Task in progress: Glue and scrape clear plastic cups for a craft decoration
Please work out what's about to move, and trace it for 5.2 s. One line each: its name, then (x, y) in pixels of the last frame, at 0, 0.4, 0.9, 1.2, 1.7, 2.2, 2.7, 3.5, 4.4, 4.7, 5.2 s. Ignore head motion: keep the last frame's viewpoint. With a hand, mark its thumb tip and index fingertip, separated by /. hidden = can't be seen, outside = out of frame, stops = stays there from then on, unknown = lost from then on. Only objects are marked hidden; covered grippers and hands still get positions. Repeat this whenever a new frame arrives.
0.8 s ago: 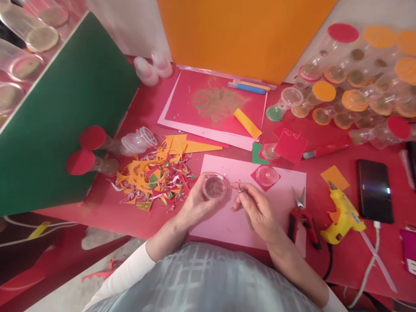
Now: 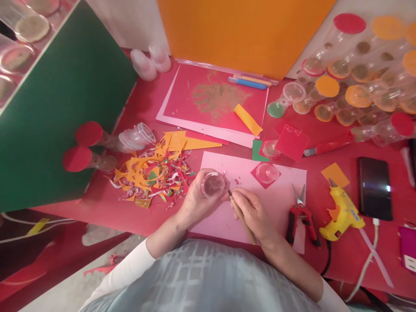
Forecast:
small clear plastic cup: (213, 184) (214, 186) (216, 189) (217, 190) (218, 190) (219, 190) (213, 184) (219, 190) (219, 190) (216, 188) (212, 184)
left hand: (232, 193)/(217, 179) (227, 191)/(219, 180) (227, 192)/(220, 182) (227, 193)/(221, 184) (228, 194)/(222, 185) (228, 194)/(222, 186) (228, 190)/(216, 179) (227, 192)/(222, 186) (230, 194)/(223, 187) (230, 192)/(219, 183) (227, 187)/(216, 178)
right hand: (230, 190)/(227, 205) (228, 190)/(228, 199) (228, 189)/(228, 198) (228, 189)/(228, 199) (229, 189)/(229, 198) (230, 187)/(231, 199) (227, 189)/(230, 200) (228, 188)/(233, 202) (230, 187)/(233, 199) (234, 182)/(232, 190) (227, 194)/(221, 192)

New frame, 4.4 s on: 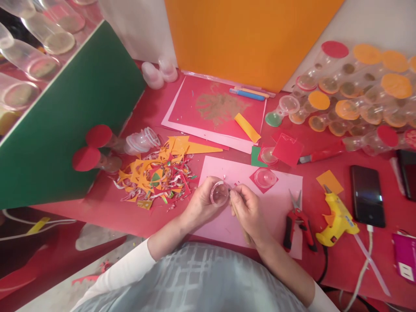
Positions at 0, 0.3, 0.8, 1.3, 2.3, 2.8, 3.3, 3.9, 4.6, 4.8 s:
small clear plastic cup: (220, 193) (217, 190) (213, 186) (216, 189) (213, 187) (216, 190) (217, 191) (218, 192) (215, 186) (214, 184)
left hand: (230, 197)/(224, 190) (230, 195)/(220, 186) (227, 190)/(217, 181) (225, 193)/(218, 185) (227, 191)/(215, 182) (227, 194)/(219, 186) (228, 195)/(221, 188) (230, 197)/(223, 188) (229, 193)/(217, 180) (228, 190)/(218, 178)
right hand: (230, 190)/(233, 202) (234, 185)/(232, 193) (227, 196)/(222, 194) (226, 195)/(222, 196) (225, 197)/(220, 196) (225, 195)/(226, 201) (227, 196)/(227, 199) (227, 195)/(227, 199) (232, 193)/(232, 197) (228, 194)/(229, 198)

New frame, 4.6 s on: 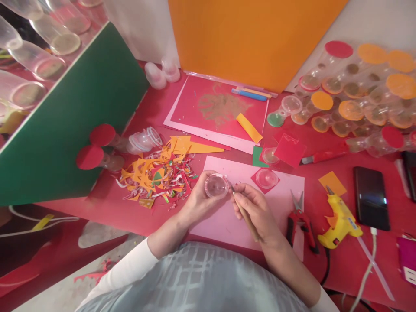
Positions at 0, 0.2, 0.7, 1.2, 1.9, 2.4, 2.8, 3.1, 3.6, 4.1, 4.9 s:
wooden-handled craft knife: (246, 217) (242, 217) (239, 218) (237, 218) (238, 220) (239, 218) (238, 219) (239, 218) stops

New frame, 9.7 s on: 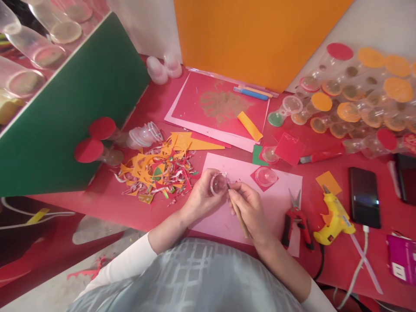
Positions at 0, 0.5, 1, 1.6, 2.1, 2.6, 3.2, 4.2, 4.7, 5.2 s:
small clear plastic cup: (218, 184) (218, 183) (216, 181) (220, 187) (222, 189) (220, 188) (221, 189) (221, 190) (222, 192) (218, 187)
wooden-handled craft knife: (239, 212) (237, 211) (240, 211) (245, 196) (245, 195) (248, 209) (244, 199) (241, 197) (246, 212) (248, 206)
left hand: (227, 189)/(221, 180) (227, 190)/(221, 180) (228, 187)/(220, 178) (228, 193)/(221, 181) (228, 201)/(222, 183) (226, 199)/(218, 184) (228, 200)/(218, 186) (225, 200)/(218, 186) (226, 204)/(219, 189) (227, 199)/(218, 185)
right hand: (227, 190)/(228, 192) (228, 188)/(227, 191) (229, 187)/(229, 193) (230, 188)/(233, 189) (232, 192)/(237, 198) (231, 192)/(234, 195) (236, 194)/(233, 199) (233, 192)/(231, 198) (230, 193)/(233, 197) (231, 192)/(230, 192)

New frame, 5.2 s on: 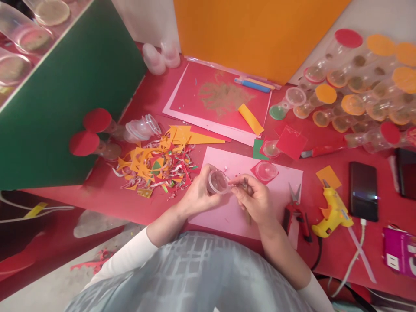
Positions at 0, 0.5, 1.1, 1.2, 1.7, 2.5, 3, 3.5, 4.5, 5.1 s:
small clear plastic cup: (218, 181) (221, 182) (219, 181) (217, 177) (212, 174) (217, 178) (219, 179) (219, 179) (221, 182) (221, 183)
wooden-handled craft knife: (248, 200) (243, 192) (246, 207) (248, 205) (243, 203) (240, 208) stops
left hand: (227, 193)/(218, 179) (228, 193)/(222, 179) (232, 193)/(223, 178) (232, 189)/(222, 174) (228, 181)/(216, 170) (227, 185)/(219, 175) (225, 185)/(220, 177) (229, 185)/(221, 177) (224, 185)/(222, 179) (226, 186)/(222, 179)
right hand: (231, 186)/(230, 186) (234, 187)/(232, 193) (236, 181)/(233, 188) (242, 179)/(233, 185) (234, 184)/(230, 183) (226, 185)/(229, 188) stops

